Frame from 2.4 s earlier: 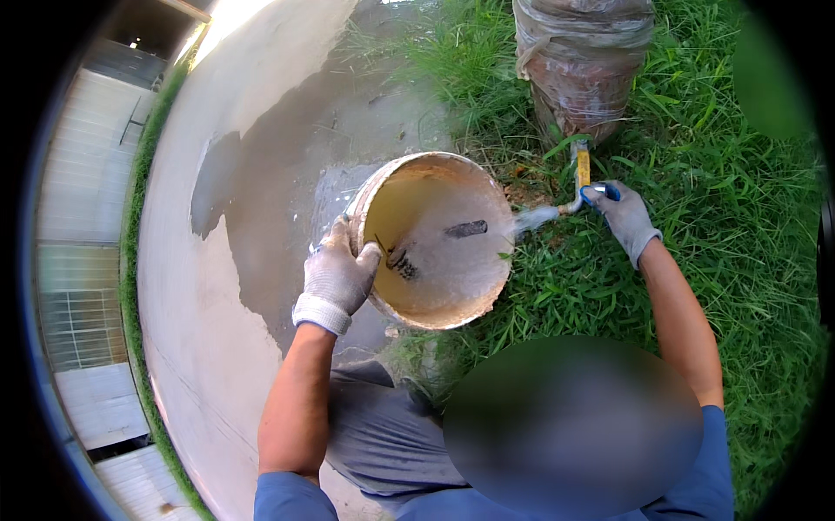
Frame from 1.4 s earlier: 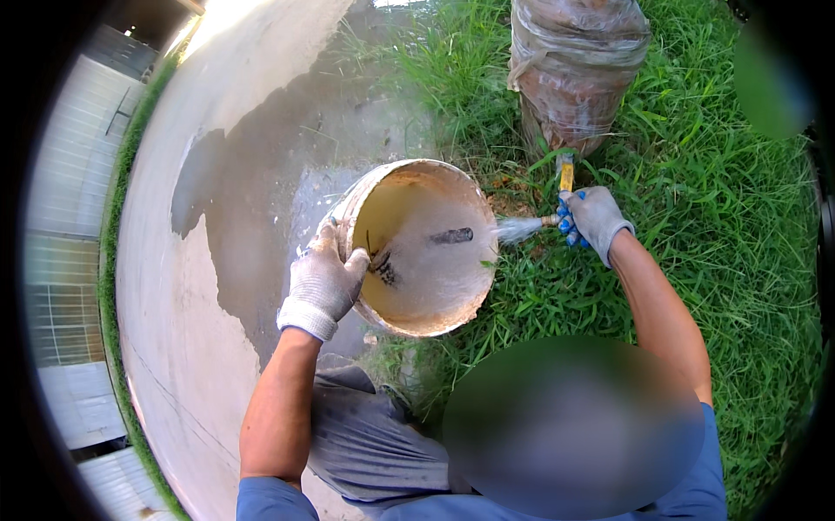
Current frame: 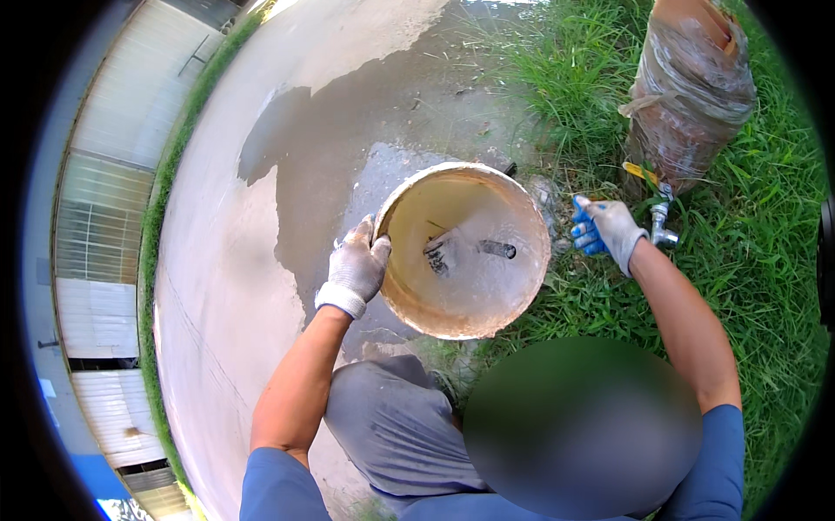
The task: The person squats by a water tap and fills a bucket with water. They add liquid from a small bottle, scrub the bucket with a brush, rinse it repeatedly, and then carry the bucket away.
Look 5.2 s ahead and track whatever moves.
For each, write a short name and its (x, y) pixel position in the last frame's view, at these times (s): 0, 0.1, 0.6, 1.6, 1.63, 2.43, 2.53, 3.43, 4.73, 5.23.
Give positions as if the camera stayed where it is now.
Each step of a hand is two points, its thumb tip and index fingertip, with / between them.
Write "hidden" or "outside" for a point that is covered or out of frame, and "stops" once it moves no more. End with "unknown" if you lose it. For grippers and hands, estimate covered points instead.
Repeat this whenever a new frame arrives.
stained white plastic bucket: (461, 250) (452, 252) (392, 268) (396, 288) (396, 288) (424, 284) (417, 278) (400, 273) stops
small translucent squeeze bottle: hidden hidden (393, 279) (387, 277) (388, 278) (413, 275) (408, 269) (369, 282) (382, 303) (379, 289)
black-handled brush: (496, 249) (474, 249) (409, 265) (378, 249) (379, 249) (400, 249) (395, 244) (372, 253) stops
left hand: (385, 240)/(367, 216) (376, 247)/(363, 228) (353, 317)/(356, 317) (360, 336)/(363, 343) (361, 336)/(363, 343) (387, 328)/(377, 338) (382, 328)/(363, 332) (359, 319)/(347, 299) stops
right hand: (577, 195)/(576, 219) (547, 231)/(543, 253) (441, 244)/(459, 252) (435, 272)/(455, 251) (438, 275)/(459, 254) (482, 272)/(497, 262) (476, 276)/(498, 260) (394, 310)/(411, 304) (435, 318)/(448, 315) (392, 300)/(423, 303)

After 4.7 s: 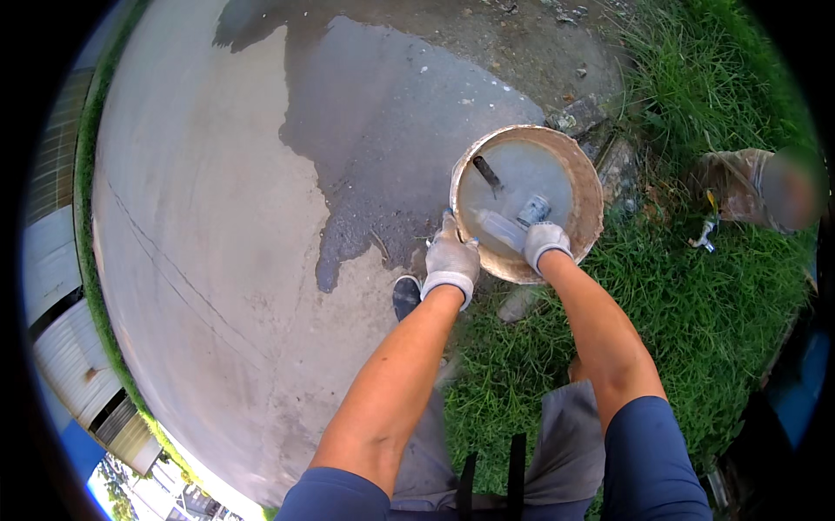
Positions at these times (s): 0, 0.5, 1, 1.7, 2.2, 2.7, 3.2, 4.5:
stained white plastic bucket: (526, 203) (526, 202) (519, 202) (513, 199) (525, 205) (528, 201) (530, 200) (494, 228)
small translucent squeeze bottle: (501, 229) (494, 212) (491, 218) (490, 211) (497, 213) (502, 205) (504, 200) (480, 238)
left hand: (474, 241)/(444, 216) (472, 240)/(443, 215) (468, 240)/(436, 216) (452, 236)/(429, 239) (499, 262)/(495, 248) (364, 343)/(365, 327) (326, 464)/(329, 458) (305, 436)/(315, 435)
right hand: (529, 243)/(534, 240) (501, 224)/(523, 228) (579, 258)/(569, 267) (578, 243)/(556, 243) (542, 259)/(554, 249) (532, 224)/(543, 214) (537, 230)/(543, 228) (546, 197)/(550, 220)

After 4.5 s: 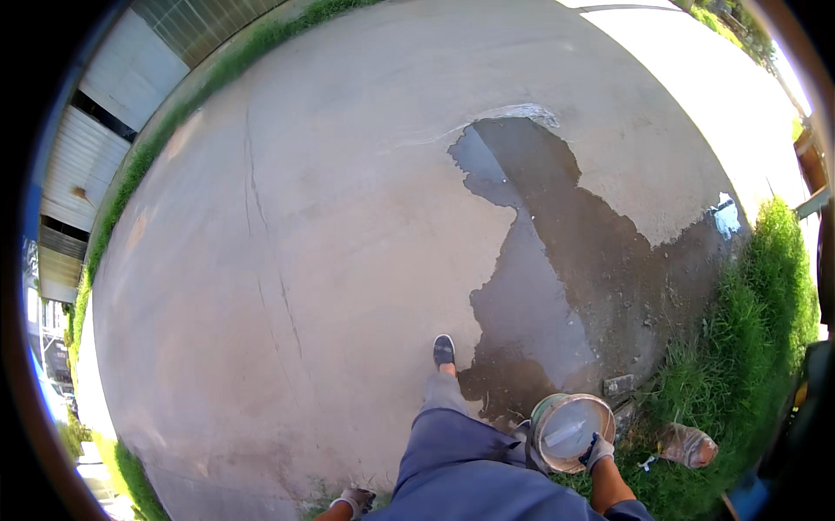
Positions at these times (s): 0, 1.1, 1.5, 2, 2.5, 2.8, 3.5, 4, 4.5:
stained white plastic bucket: (571, 431) (550, 274) (596, 247) (630, 213) (682, 174) (694, 162) (722, 170) (737, 165) (747, 156)
left hand: (371, 489)/(373, 490) (351, 203)/(350, 207) (425, 104)/(423, 107) (498, 89)/(495, 91) (578, 69)/(577, 72) (614, 55)/(613, 57) (656, 77)/(652, 77) (687, 73)/(685, 73) (702, 81)/(701, 82)
right hand: (597, 428)/(595, 437) (582, 294)/(578, 297) (621, 264)/(616, 262) (648, 231)/(642, 229) (696, 188)/(692, 186) (708, 177)/(708, 172) (730, 180)/(728, 179) (746, 174)/(744, 171) (753, 164)/(752, 162)

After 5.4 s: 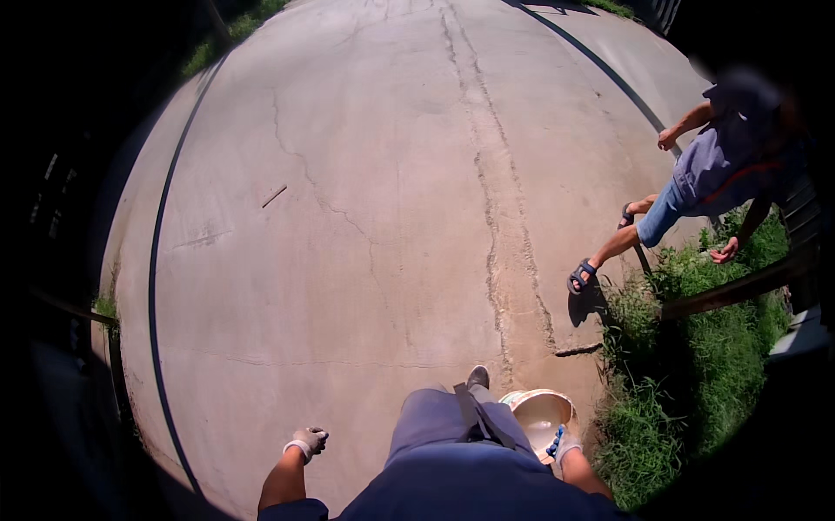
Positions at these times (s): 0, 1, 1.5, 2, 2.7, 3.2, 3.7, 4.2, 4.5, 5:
stained white plastic bucket: (539, 421) (535, 246) (576, 202) (606, 180) (655, 142) (674, 137) (688, 126) (705, 117) (708, 113) (720, 117)
left hand: (325, 432)/(326, 433) (371, 140)/(368, 142) (445, 103)/(439, 107) (532, 42)/(528, 43) (579, 63)/(576, 64) (612, 51)/(609, 51) (632, 56)/(629, 57) (654, 51)/(651, 51) (665, 54)/(663, 54) (680, 55)/(677, 55)
right hand: (562, 423)/(558, 434) (552, 258)/(547, 261) (590, 210)/(585, 212) (622, 187)/(615, 191) (668, 147)/(662, 149) (679, 139)/(676, 139) (699, 130)/(697, 132) (713, 120)/(710, 121) (716, 116)/(713, 117) (725, 118)/(726, 122)

